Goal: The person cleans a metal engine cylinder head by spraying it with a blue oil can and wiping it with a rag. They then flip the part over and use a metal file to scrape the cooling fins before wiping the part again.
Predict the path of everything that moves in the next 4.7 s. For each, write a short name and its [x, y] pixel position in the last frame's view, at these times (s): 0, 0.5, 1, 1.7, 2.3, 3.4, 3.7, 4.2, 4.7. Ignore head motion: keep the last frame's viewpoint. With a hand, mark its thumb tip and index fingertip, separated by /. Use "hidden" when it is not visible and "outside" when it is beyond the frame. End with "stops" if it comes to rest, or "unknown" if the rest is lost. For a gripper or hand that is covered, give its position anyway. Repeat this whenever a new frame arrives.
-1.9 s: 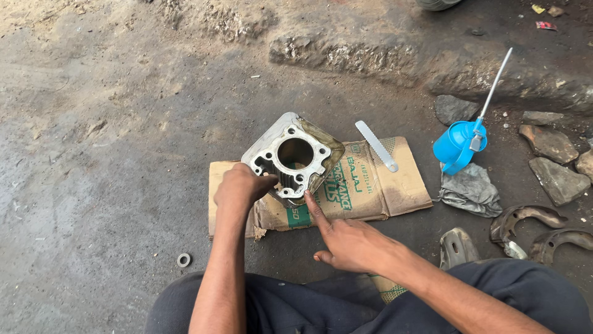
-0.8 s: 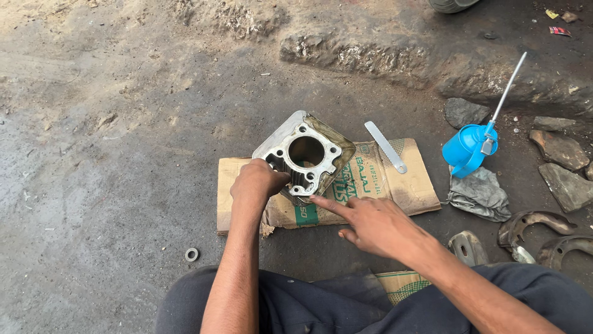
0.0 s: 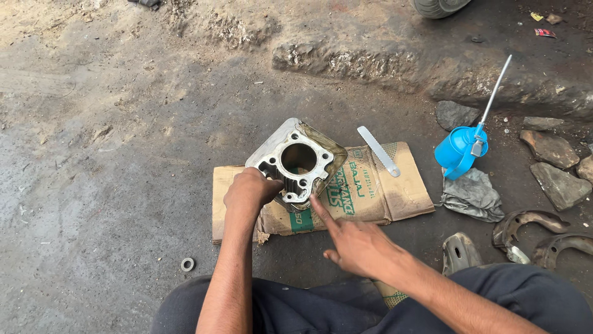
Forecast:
grey cloth rag: [471, 195] [471, 195] [471, 195] [400, 206] [372, 188] [335, 221] [334, 219] [332, 198] [329, 229]
left hand: [281, 188]/[259, 186] [269, 180]/[257, 179] [271, 174]/[258, 177] [347, 172]/[337, 153] [339, 158]/[339, 157] [269, 157]/[249, 164] [260, 154]/[242, 156] [259, 155]/[245, 155] [261, 154]/[251, 156]
right hand: [326, 253]/[318, 192] [335, 237]/[336, 178] [418, 172]/[414, 141] [405, 170]/[394, 159] [398, 183]/[416, 159] [342, 192]/[338, 163] [323, 182]/[327, 151] [301, 147]/[310, 125] [323, 186]/[333, 166]

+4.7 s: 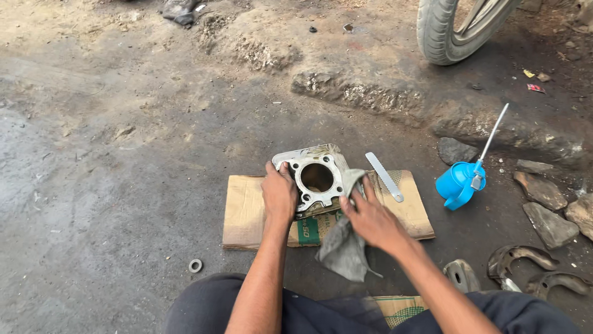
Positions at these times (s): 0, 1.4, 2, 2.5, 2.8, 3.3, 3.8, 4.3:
metal engine cylinder head: [313, 178] [311, 178] [316, 182] [311, 180] [315, 181] [315, 179] [311, 179] [328, 182]
grey cloth rag: [345, 239] [342, 222] [357, 222] [337, 221] [354, 219] [374, 263] [337, 217] [392, 208]
left hand: [283, 163]/[271, 164] [277, 163]/[271, 164] [282, 166]/[273, 168] [280, 163]/[272, 165] [284, 164]/[274, 165] [282, 167]/[271, 170] [277, 173]/[266, 179] [294, 182]/[281, 191]
right hand: [341, 198]/[350, 181] [337, 203]/[350, 183] [335, 154]/[344, 146] [350, 178]/[351, 171] [339, 146]/[343, 141] [384, 216]/[381, 216] [342, 203]/[352, 182] [392, 175]/[386, 171]

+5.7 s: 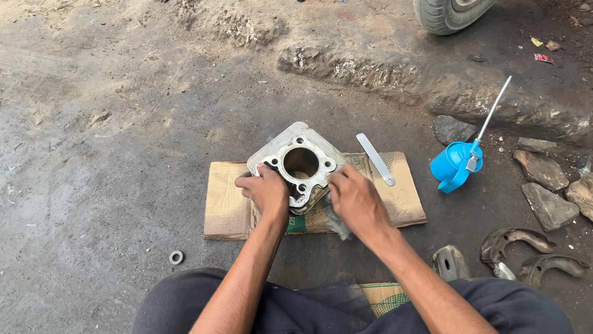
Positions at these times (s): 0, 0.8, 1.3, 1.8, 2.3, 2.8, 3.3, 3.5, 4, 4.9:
right hand: [331, 187]/[330, 178] [341, 179]/[337, 174] [343, 177]/[338, 173] [341, 180]/[336, 175] [334, 182]/[332, 176] [333, 184]/[329, 177] [328, 187]/[328, 178] [329, 190]/[330, 180] [346, 176]/[347, 164] [337, 191]/[328, 183]

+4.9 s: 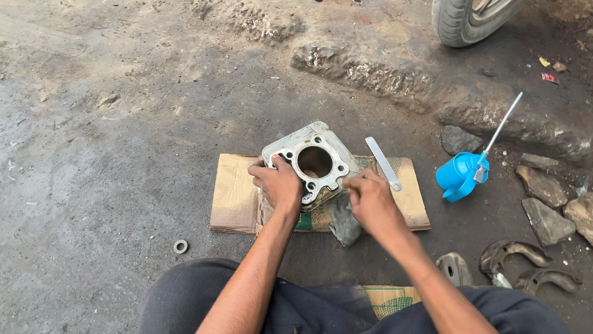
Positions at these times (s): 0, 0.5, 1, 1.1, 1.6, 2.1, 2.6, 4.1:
metal engine cylinder head: [310, 165] [309, 166] [313, 164] [310, 166] [307, 164] [314, 177] [313, 164] [314, 166]
grey cloth rag: [344, 221] [348, 209] [398, 220] [361, 187] [343, 188] [361, 246] [344, 216] [339, 219]
left hand: [276, 156]/[261, 165] [275, 157]/[259, 166] [277, 155]/[263, 165] [277, 155]/[262, 166] [276, 154]/[260, 164] [279, 172]/[265, 185] [278, 161]/[264, 172] [279, 160]/[265, 170]
right hand: [352, 189]/[343, 181] [338, 145]/[337, 139] [385, 157]/[390, 151] [363, 124]/[363, 118] [314, 137]/[317, 119] [368, 199]/[366, 180] [350, 189]/[354, 179] [348, 194]/[347, 187]

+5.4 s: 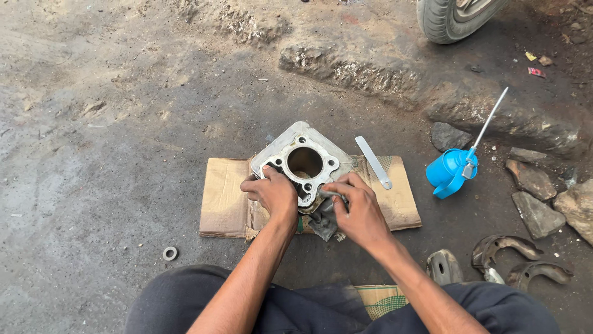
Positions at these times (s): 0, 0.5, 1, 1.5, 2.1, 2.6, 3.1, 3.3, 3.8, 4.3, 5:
grey cloth rag: [325, 221] [322, 225] [317, 223] [315, 226] [321, 233] [307, 237] [299, 240] [334, 223] [323, 227] [327, 232] [321, 227]
left hand: [266, 166]/[252, 178] [268, 166]/[255, 178] [266, 166]/[256, 180] [268, 174]/[255, 192] [274, 176]/[256, 197] [280, 177]/[259, 192] [272, 172]/[252, 193] [274, 170]/[253, 189] [272, 170]/[256, 188] [270, 167]/[254, 185] [271, 166]/[256, 182]
right hand: [333, 198]/[323, 187] [329, 215]/[317, 210] [326, 206]/[322, 191] [331, 193]/[327, 179] [292, 264]/[288, 256] [323, 216]/[323, 205] [312, 234]/[307, 230] [350, 191]/[352, 185] [323, 192]/[330, 179] [333, 206]/[327, 202] [336, 199]/[328, 178]

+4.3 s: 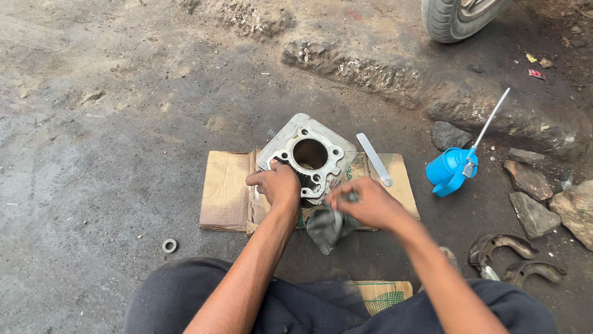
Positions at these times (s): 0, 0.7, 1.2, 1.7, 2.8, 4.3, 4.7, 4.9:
metal engine cylinder head: [307, 159] [307, 157] [308, 157] [309, 158] [308, 158] [309, 158] [309, 183] [305, 174]
grey cloth rag: [329, 226] [323, 221] [333, 219] [327, 220] [332, 222] [325, 207] [359, 209] [345, 206]
left hand: [273, 161]/[257, 179] [274, 160]/[259, 176] [275, 161]/[258, 175] [278, 161]/[260, 176] [274, 157]/[257, 171] [277, 160]/[264, 143] [286, 151]/[285, 139] [283, 151]/[274, 141]
right hand: [336, 200]/[330, 196] [339, 193]/[331, 173] [358, 195]/[332, 174] [341, 209]/[346, 175] [317, 248]/[308, 209] [331, 223]/[346, 178] [365, 184]/[366, 172] [352, 185]/[353, 172]

